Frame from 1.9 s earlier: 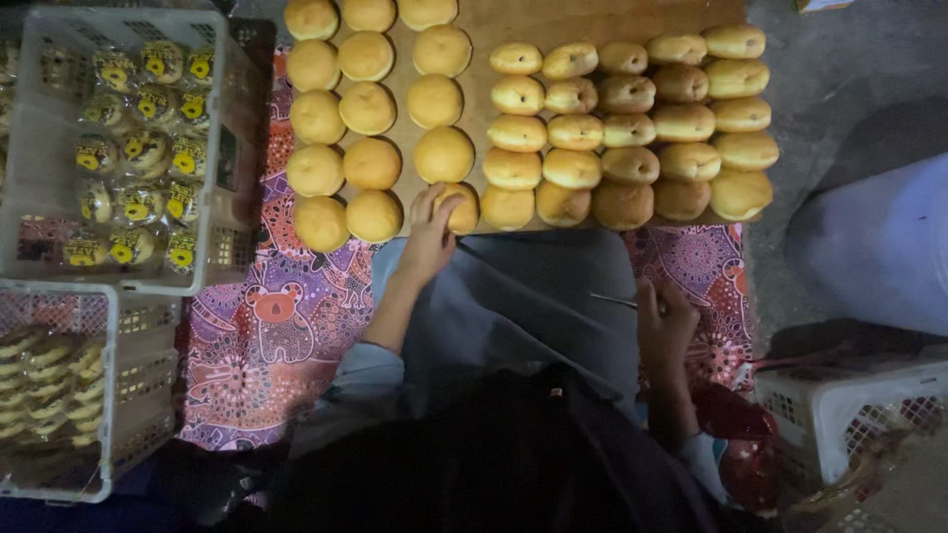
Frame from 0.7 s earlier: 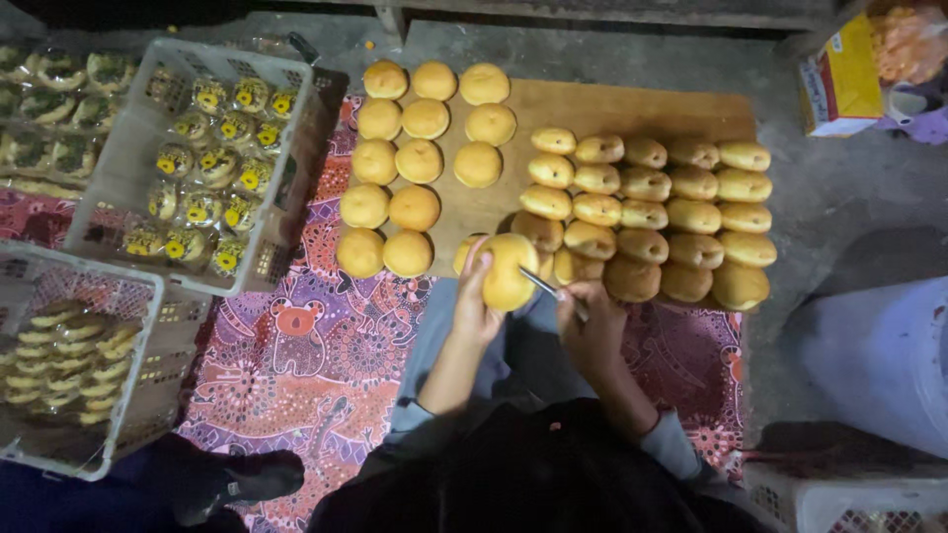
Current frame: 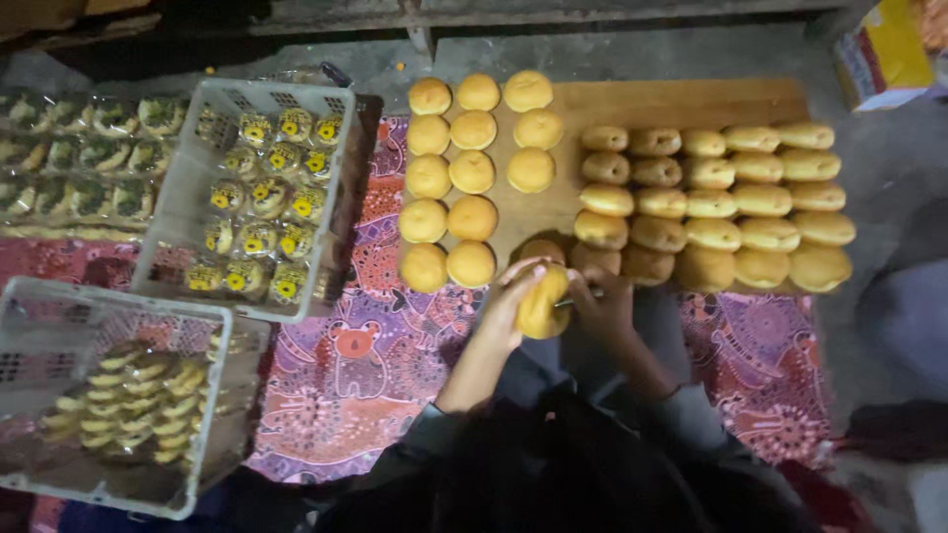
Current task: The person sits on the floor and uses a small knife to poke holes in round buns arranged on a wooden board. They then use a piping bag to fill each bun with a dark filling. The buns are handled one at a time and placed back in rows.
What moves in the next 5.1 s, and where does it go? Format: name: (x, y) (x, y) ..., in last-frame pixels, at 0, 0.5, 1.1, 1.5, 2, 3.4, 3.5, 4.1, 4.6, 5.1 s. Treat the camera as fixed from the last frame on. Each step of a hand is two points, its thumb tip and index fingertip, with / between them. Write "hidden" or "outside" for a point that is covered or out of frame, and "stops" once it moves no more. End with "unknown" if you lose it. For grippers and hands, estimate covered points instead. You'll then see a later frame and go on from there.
small knife: (569, 301) (504, 270) (512, 269) (561, 271) (597, 285) (613, 276) (594, 280) (581, 326) (582, 315) (608, 308)
round golden bun: (541, 301) (465, 276) (475, 278) (524, 280) (564, 289) (547, 235) stops
round golden bun: (530, 170) (530, 170) (530, 170) (530, 170) (530, 170) (538, 240) (531, 262) (546, 322) (549, 324) (578, 306)
left hand: (540, 275)/(546, 262) (454, 257)/(455, 244) (477, 257)/(482, 244) (516, 256)/(521, 252) (572, 281)/(560, 258) (523, 237)/(528, 211) (509, 253)/(516, 239) (548, 302)/(550, 288) (537, 297)/(543, 292) (605, 343)/(583, 285)
right hand: (572, 275)/(575, 290) (485, 259)/(492, 261) (493, 261)/(499, 275) (544, 258)/(551, 274) (584, 272)/(588, 276) (626, 286)/(630, 277) (604, 290)/(610, 282) (583, 304)/(595, 321) (567, 301)/(576, 318) (594, 290)/(602, 300)

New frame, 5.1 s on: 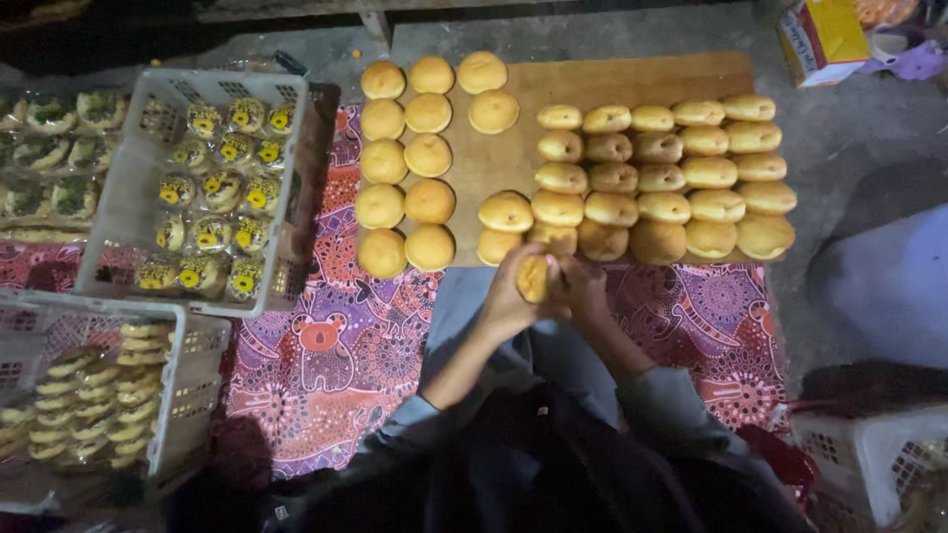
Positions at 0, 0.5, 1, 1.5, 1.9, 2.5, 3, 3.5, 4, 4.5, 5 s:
small knife: (561, 277) (596, 273) (624, 270) (587, 219) (574, 290) (587, 281) (575, 276) (562, 280) (537, 323) (561, 281) (628, 247)
round golden bun: (533, 277) (519, 175) (511, 177) stops
round golden bun: (493, 111) (493, 111) (501, 102) (537, 204) (541, 277) (551, 294) (546, 289) (537, 279) (510, 147) (516, 142) (517, 150)
left hand: (559, 311)/(536, 256) (515, 185)/(531, 154) (499, 95)/(474, 83) (517, 183)/(522, 170) (549, 265)/(547, 239) (549, 275)/(552, 261) (537, 266)/(538, 255) (549, 311)/(546, 250) (501, 158)/(525, 135) (508, 147)/(502, 111) (502, 112)/(498, 107)
right hand: (547, 260)/(555, 269) (665, 232)/(665, 250) (649, 252)/(644, 264) (604, 224)/(609, 218) (587, 278)/(598, 288) (572, 260)/(582, 276) (557, 256)/(563, 269) (567, 257)/(567, 256) (542, 340)/(551, 340) (554, 326)/(563, 312) (620, 276)/(623, 276)

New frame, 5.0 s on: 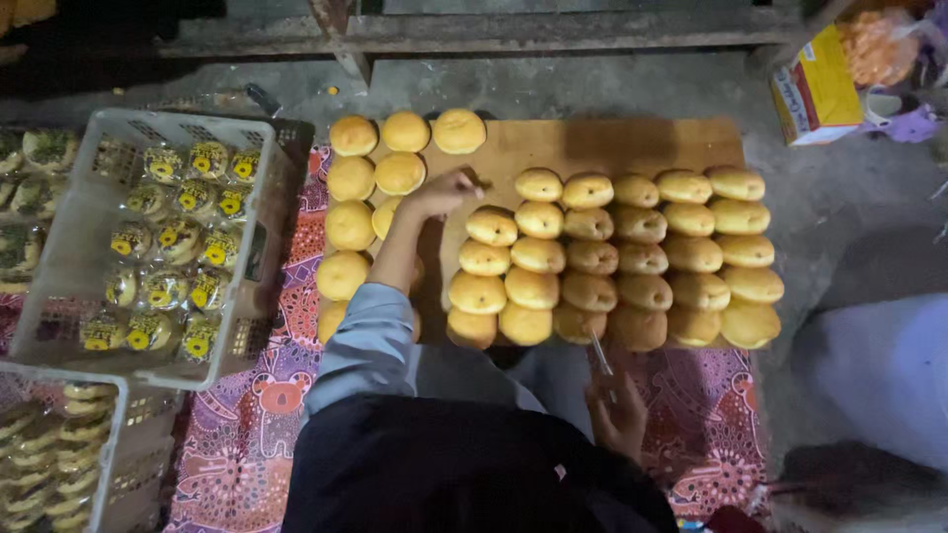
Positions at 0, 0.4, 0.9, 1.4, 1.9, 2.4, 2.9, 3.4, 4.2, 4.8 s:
small knife: (601, 358) (572, 354) (531, 349) (531, 428) (547, 426) (554, 423) (542, 426) (523, 407) (682, 385) (757, 429)
round golden bun: (459, 132) (466, 134) (463, 269) (499, 381) (505, 390) (507, 415) (495, 410) (485, 399) (488, 223) (503, 196)
left hand: (477, 194)/(474, 186) (468, 138)/(437, 123) (438, 272)/(432, 245) (504, 394)/(503, 354) (483, 384)/(486, 363) (505, 411)/(508, 383) (467, 401)/(482, 378) (467, 385)/(475, 369) (498, 245)/(492, 215) (508, 206)/(502, 163)
right hand: (592, 390)/(595, 390) (600, 370)/(594, 369) (545, 364)/(545, 348) (518, 415)/(529, 421) (539, 400)/(552, 412) (527, 407)/(535, 425) (519, 402)/(526, 414) (502, 387)/(505, 400) (727, 377)/(703, 390) (806, 434)/(785, 443)

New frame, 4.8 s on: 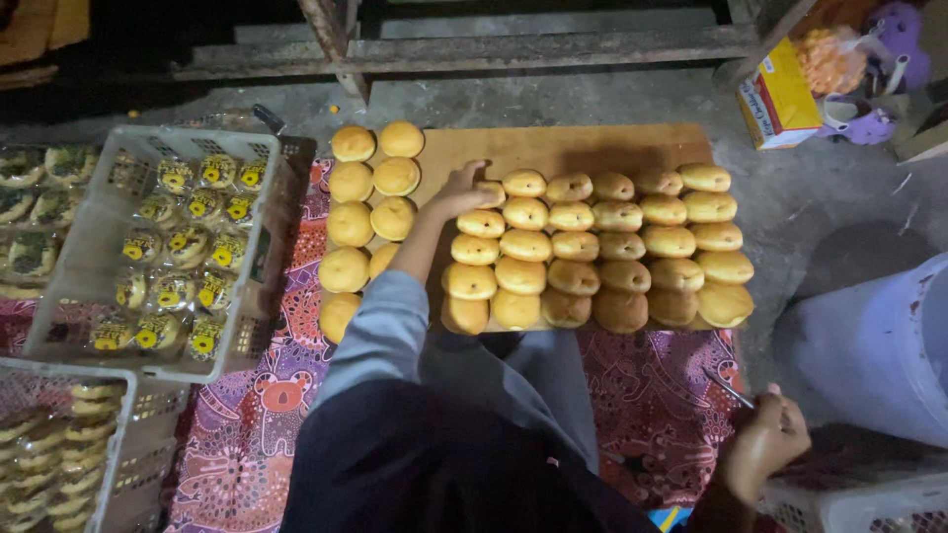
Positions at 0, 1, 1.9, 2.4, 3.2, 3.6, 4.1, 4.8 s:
small knife: (729, 389) (666, 388) (482, 373) (474, 399) (481, 386) (479, 378) (461, 372) (575, 374)
round golden bun: (391, 318) (391, 318) (433, 343) (435, 385) (460, 387) (468, 383) (446, 387) (405, 311)
left hand: (490, 201)/(483, 163) (456, 291)/(442, 272) (410, 354)/(411, 327) (419, 397)/(428, 354) (442, 371)/(447, 358) (447, 365)/(454, 354) (433, 368)/(441, 353) (402, 336)/(416, 305)
right hand: (771, 389)/(754, 400) (697, 376)/(685, 395) (501, 389)/(504, 378) (488, 394)/(501, 400) (464, 367)/(476, 382) (464, 361)/(479, 378) (446, 355)/(458, 366) (598, 348)/(599, 360)

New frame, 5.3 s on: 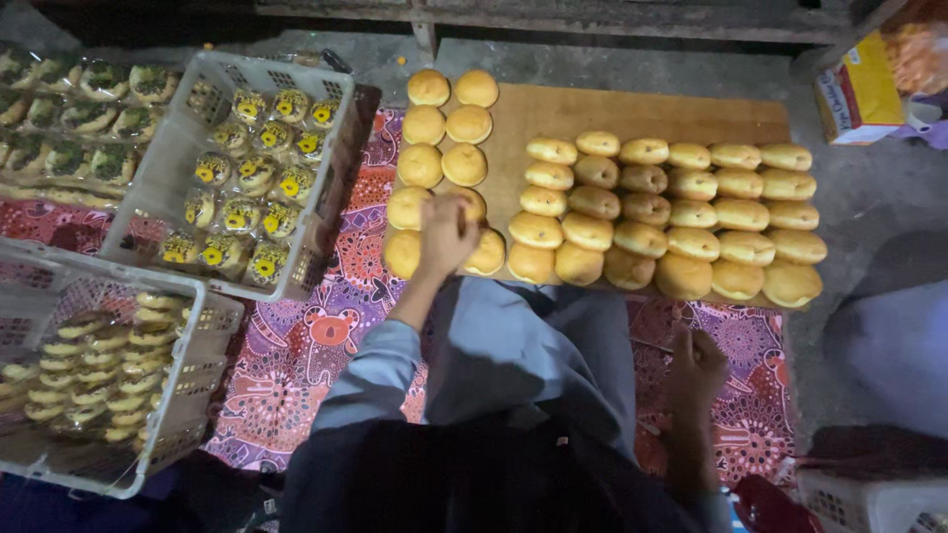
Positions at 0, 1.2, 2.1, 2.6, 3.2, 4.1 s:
small knife: (659, 349) hidden hidden (562, 308) (661, 300) (629, 323)
round golden bun: (464, 207) (542, 325) (551, 322) (544, 328) (486, 219) (489, 219)
round golden bun: (464, 164) (464, 164) (464, 164) (464, 164) (464, 164) (499, 163)
left hand: (481, 225)/(468, 207) (557, 309)/(557, 290) (542, 294)/(545, 286) (535, 305)/(536, 295) (472, 233)/(489, 208) (509, 173)/(487, 144)
right hand: (684, 329)/(679, 353) (564, 314)/(577, 326) (567, 290)/(575, 302) (550, 295)/(559, 307) (700, 280)/(691, 301) (658, 308)/(654, 308)

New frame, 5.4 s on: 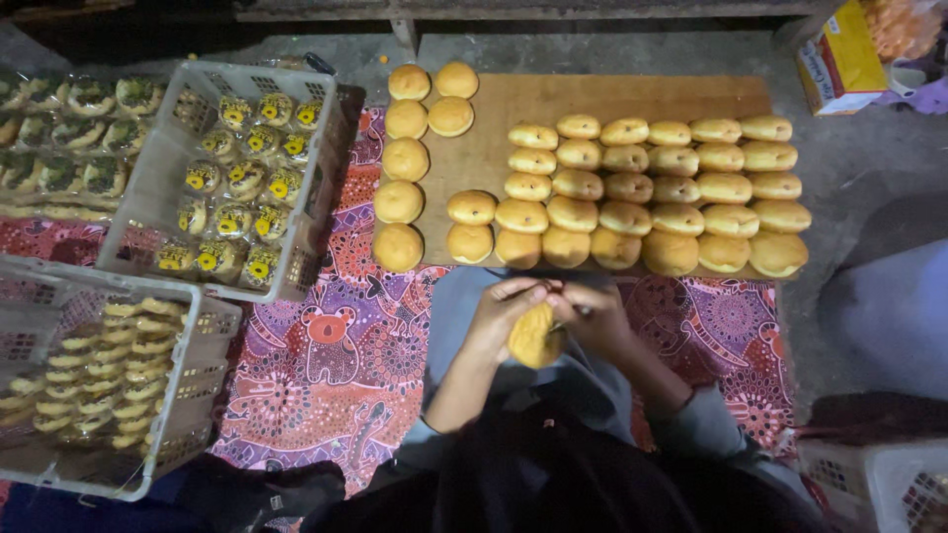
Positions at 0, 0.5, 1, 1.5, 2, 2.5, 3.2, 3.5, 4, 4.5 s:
small knife: (563, 326) (566, 305) (570, 286) (600, 299) (625, 310) (598, 275) (576, 293) (563, 304) (553, 294) (547, 256)
round golden bun: (535, 335) (533, 328) (540, 300) (479, 174) stops
round golden bun: (450, 117) (450, 117) (450, 117) (450, 117) (450, 114) (506, 145) (526, 303) (533, 306) (523, 306) (515, 250)
left hand: (541, 291)/(550, 285) (524, 293)/(534, 291) (557, 329)/(539, 275) (478, 181)/(492, 160) (446, 109)/(434, 108) (486, 143)/(482, 121) (542, 289)/(545, 266) (528, 268)/(537, 260) (514, 276)/(519, 267) (526, 282)/(517, 226)
right hand: (552, 298)/(559, 304) (541, 296)/(553, 312) (550, 280)/(568, 287) (631, 292)/(634, 297) (650, 290)/(650, 293) (612, 281)/(612, 286) (552, 298)/(561, 308) (560, 276)/(571, 297) (534, 278)/(542, 294) (559, 244)/(564, 248)

